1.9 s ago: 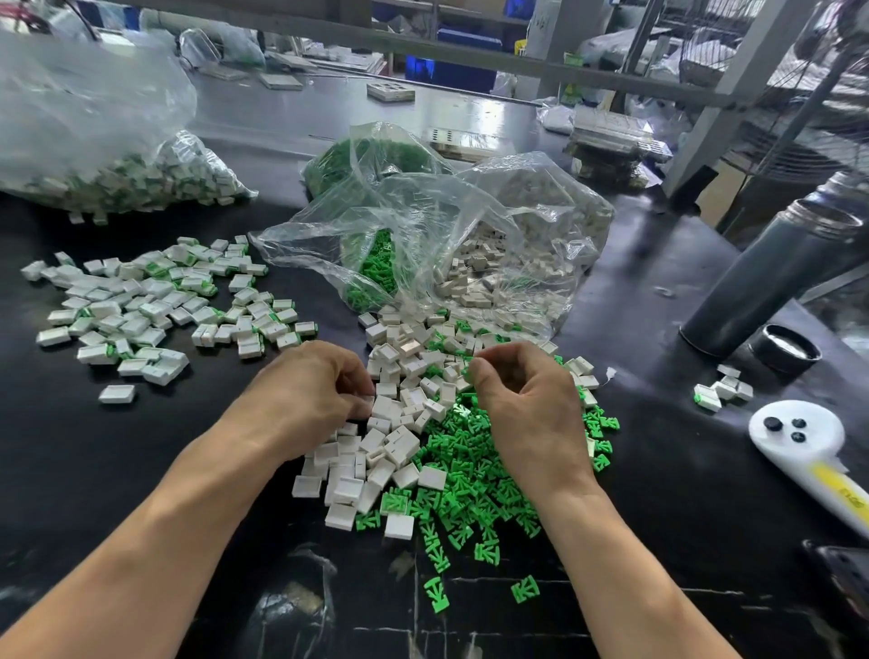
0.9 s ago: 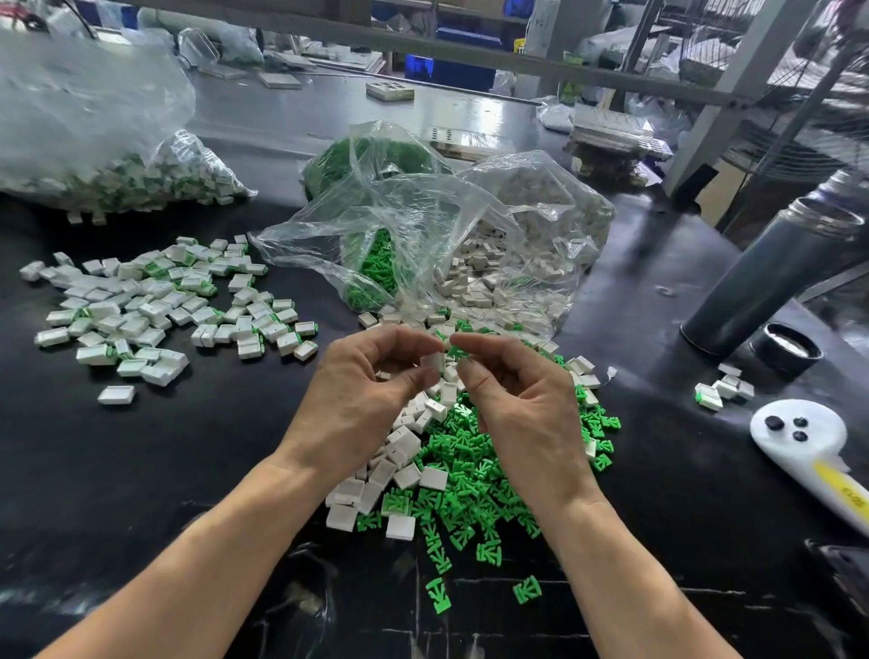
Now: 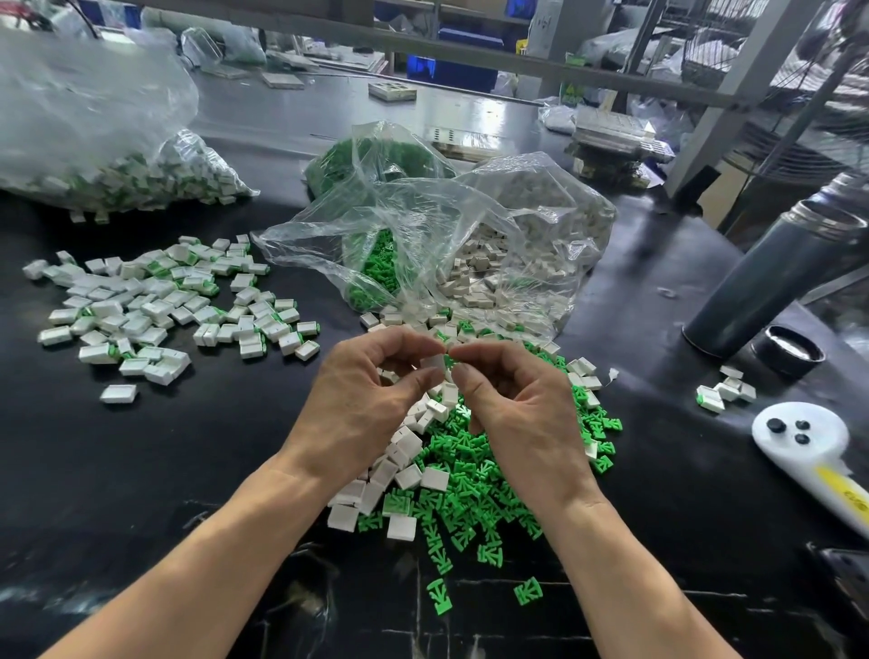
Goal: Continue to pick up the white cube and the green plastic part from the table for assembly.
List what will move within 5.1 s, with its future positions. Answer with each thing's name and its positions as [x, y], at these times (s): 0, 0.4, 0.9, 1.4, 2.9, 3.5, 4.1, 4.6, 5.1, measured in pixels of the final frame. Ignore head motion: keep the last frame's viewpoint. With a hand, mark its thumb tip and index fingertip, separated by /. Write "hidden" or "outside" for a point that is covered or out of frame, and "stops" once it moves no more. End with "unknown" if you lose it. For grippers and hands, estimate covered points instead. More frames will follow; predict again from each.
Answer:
white plastic cube: [433, 361] [435, 361] [436, 365] [439, 380] [442, 364] [441, 376] [444, 372] [444, 363] [445, 363]
green plastic clip: [448, 361] [449, 358] [452, 365] [452, 381] [457, 361] [450, 376] [452, 370] [456, 364] [456, 362]
left hand: [441, 372]/[445, 351] [445, 371]/[445, 347] [443, 378]/[451, 357] [442, 386]/[456, 368] [440, 372]/[451, 347] [431, 383]/[441, 377] [437, 379]/[443, 374] [444, 372]/[446, 366] [450, 379]/[453, 355]
right hand: [454, 371]/[453, 356] [452, 368]/[449, 351] [457, 374]/[455, 364] [454, 383]/[453, 390] [457, 376]/[455, 378] [452, 383]/[451, 386] [453, 382]/[449, 387] [463, 372]/[457, 368] [460, 374]/[455, 375]

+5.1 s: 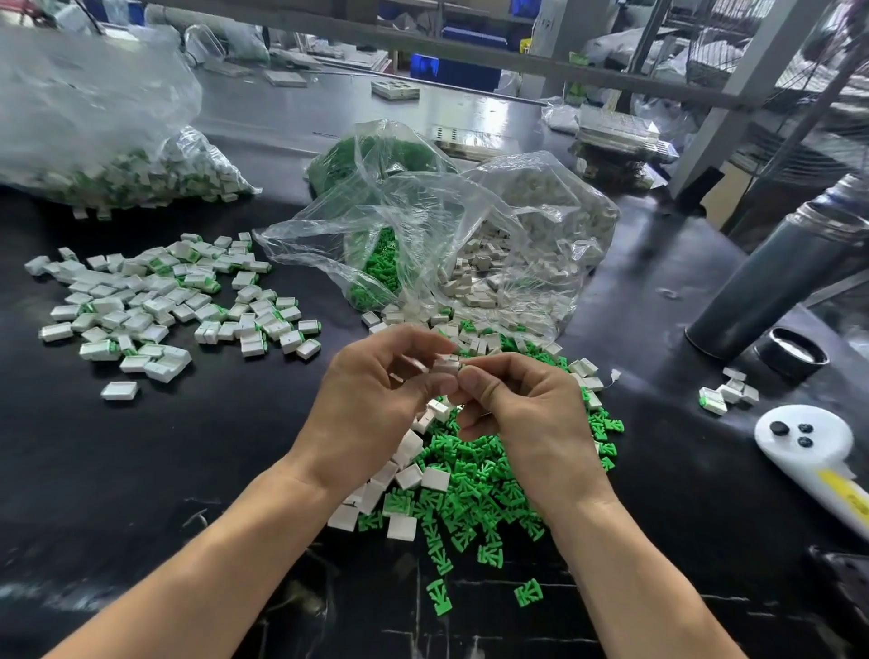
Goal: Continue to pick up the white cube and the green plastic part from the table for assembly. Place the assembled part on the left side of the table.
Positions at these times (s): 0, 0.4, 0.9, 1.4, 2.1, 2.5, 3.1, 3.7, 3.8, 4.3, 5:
white plastic cube: [447, 363] [449, 363] [475, 366] [478, 368] hidden hidden hidden [443, 369] [445, 371] [340, 351] [319, 344]
green plastic clip: [458, 361] [463, 360] [485, 362] hidden hidden hidden hidden hidden hidden [351, 347] hidden
left hand: [452, 379]/[455, 355] [456, 377]/[458, 356] [483, 379]/[481, 354] [482, 378]/[486, 362] [487, 383]/[492, 362] [489, 382]/[488, 367] [487, 381]/[488, 365] [459, 373]/[457, 358] [463, 374]/[460, 361] [358, 353]/[351, 343] [387, 371]/[375, 380]
right hand: [462, 374]/[456, 375] [484, 342]/[456, 379] [494, 332]/[431, 370] [493, 338]/[430, 366] [495, 336]/[437, 350] [495, 344]/[436, 348] [493, 344]/[433, 353] [460, 356]/[458, 373] [461, 358]/[463, 375] [484, 347]/[487, 363] [499, 367]/[503, 372]

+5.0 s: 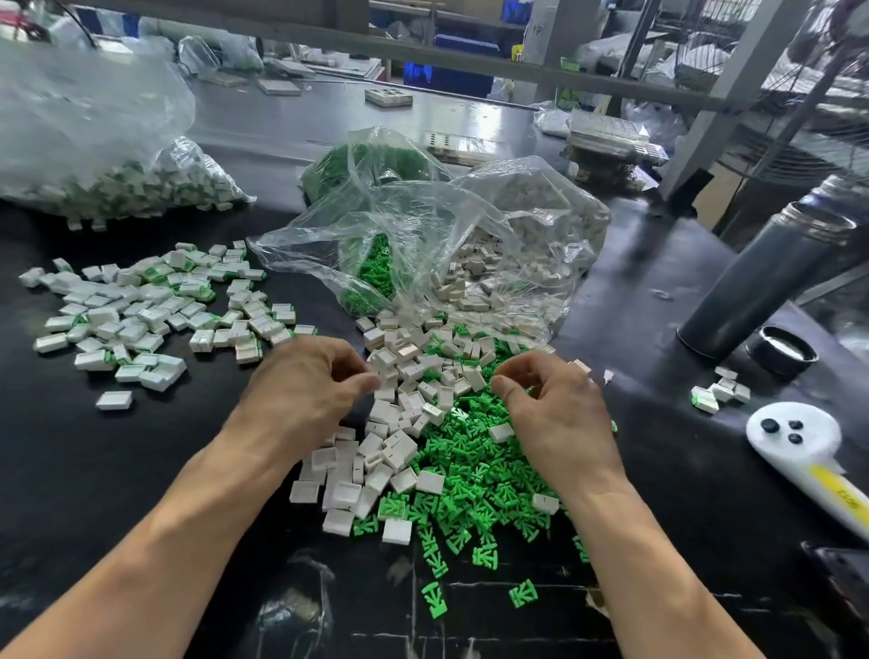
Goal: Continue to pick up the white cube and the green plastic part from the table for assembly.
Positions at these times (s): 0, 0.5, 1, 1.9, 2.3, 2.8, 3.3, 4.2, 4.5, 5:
white plastic cube: [384, 412] [384, 413] [385, 411] [402, 367] [416, 360] [429, 361] stops
green plastic clip: hidden hidden [483, 396] [474, 360] [463, 356] [452, 359] stops
left hand: [381, 376]/[369, 385] [401, 406]/[376, 411] [396, 403]/[378, 402] [410, 373]/[413, 354] [425, 368]/[422, 343] [428, 364]/[428, 351] [438, 375]/[436, 362] [448, 378]/[447, 368] [446, 377]/[447, 368] [441, 372]/[442, 364]
right hand: [492, 370]/[496, 375] [460, 389]/[469, 382] [463, 381]/[476, 382] [466, 370]/[469, 350] [468, 360]/[469, 352] [462, 362]/[455, 359] [452, 365]/[455, 363] [461, 361]/[458, 366] [461, 362]/[457, 370] [446, 371]/[454, 363]

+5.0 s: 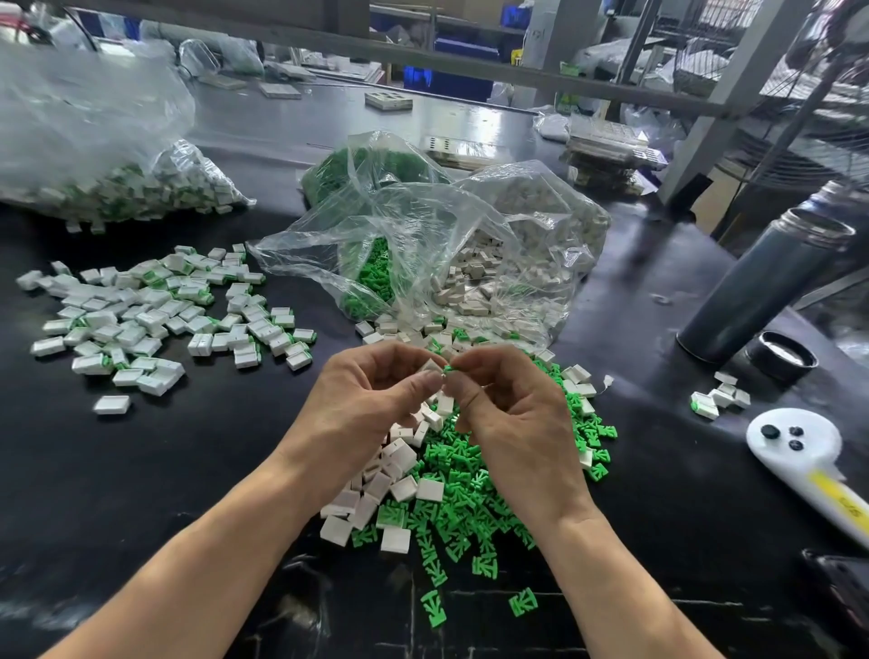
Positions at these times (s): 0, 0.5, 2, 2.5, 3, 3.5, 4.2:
white plastic cube: [432, 370] [437, 384] [430, 371] [426, 383] [428, 393] [436, 370] [459, 384]
green plastic clip: [448, 368] [448, 373] [446, 369] [439, 380] [443, 376] [446, 371] [474, 382]
left hand: [440, 378]/[441, 369] [448, 395]/[451, 380] [436, 379]/[433, 365] [434, 390]/[436, 378] [432, 405]/[437, 393] [443, 378]/[442, 366] [477, 394]/[475, 383]
right hand: [446, 377]/[453, 368] [460, 369]/[458, 373] [446, 381]/[452, 379] [440, 394]/[444, 391] [440, 404]/[443, 406] [479, 355]/[448, 375] [475, 340]/[423, 385]

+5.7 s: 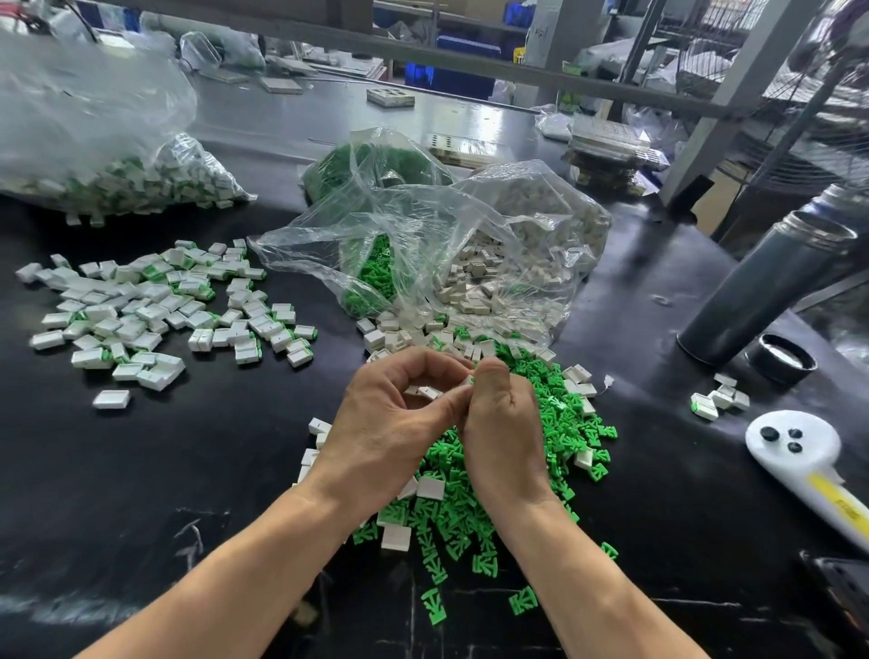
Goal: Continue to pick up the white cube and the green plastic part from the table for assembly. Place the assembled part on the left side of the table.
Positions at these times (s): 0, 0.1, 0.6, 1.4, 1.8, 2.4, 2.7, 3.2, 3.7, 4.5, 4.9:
white plastic cube: [467, 382] [466, 381] [464, 374] [444, 368] [408, 369] [296, 346] [295, 355] stops
green plastic clip: hidden hidden [474, 376] [455, 362] hidden hidden hidden hidden hidden hidden hidden
white plastic cube: hidden hidden hidden hidden hidden [388, 395] [388, 395] [389, 394] [434, 371] stops
green plastic clip: hidden hidden hidden hidden hidden hidden hidden hidden [481, 356] [459, 362] [459, 360]
left hand: [476, 388]/[472, 384] [475, 389]/[471, 385] [475, 385]/[468, 378] [451, 380]/[449, 370] [419, 377]/[418, 359] [312, 343]/[302, 334] [400, 381]/[376, 390] [407, 389]/[386, 389] [450, 385]/[436, 373] [452, 388]/[445, 374] [450, 385]/[443, 373]
right hand: [487, 354]/[425, 367] [486, 354]/[426, 369] [488, 337]/[423, 372] [460, 363]/[458, 369] [476, 361]/[474, 370] [486, 379]/[487, 380] [469, 393]/[488, 388] [484, 366]/[486, 370] [490, 358]/[486, 353] [461, 368]/[459, 361] [465, 367]/[462, 353]

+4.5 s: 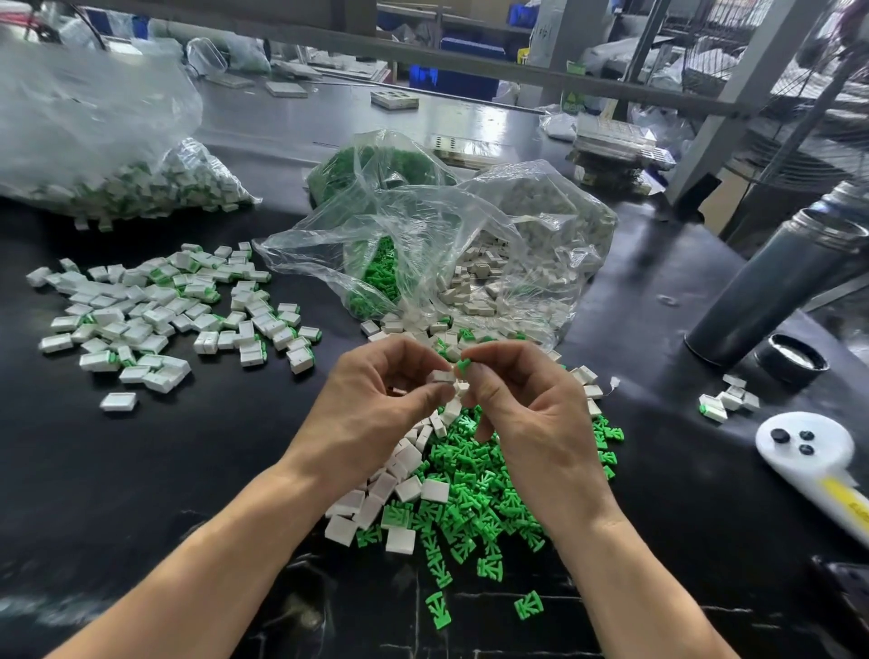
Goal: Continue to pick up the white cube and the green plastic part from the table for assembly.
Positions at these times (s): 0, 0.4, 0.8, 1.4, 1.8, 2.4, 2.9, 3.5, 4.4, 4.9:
white plastic cube: [443, 376] [442, 371] [444, 375] [440, 379] [443, 376] [437, 390] [436, 398] [442, 387] [462, 381] [475, 390]
green plastic clip: [463, 364] [463, 362] [460, 367] [448, 376] [452, 376] [445, 390] hidden hidden [475, 371] [484, 386]
left hand: [456, 390]/[449, 376] [454, 387]/[447, 375] [453, 393]/[448, 380] [452, 395]/[451, 382] [452, 391]/[447, 377] [431, 401]/[446, 388] [434, 405]/[446, 398] [434, 399]/[445, 387] [475, 395]/[475, 381] [485, 403]/[486, 394]
right hand: [465, 370]/[463, 363] [469, 368]/[465, 355] [463, 374]/[467, 359] [452, 384]/[452, 372] [454, 381]/[457, 374] [450, 398]/[450, 396] [450, 403]/[450, 405] [452, 398]/[452, 398] [491, 340]/[445, 416] [487, 355]/[430, 379]

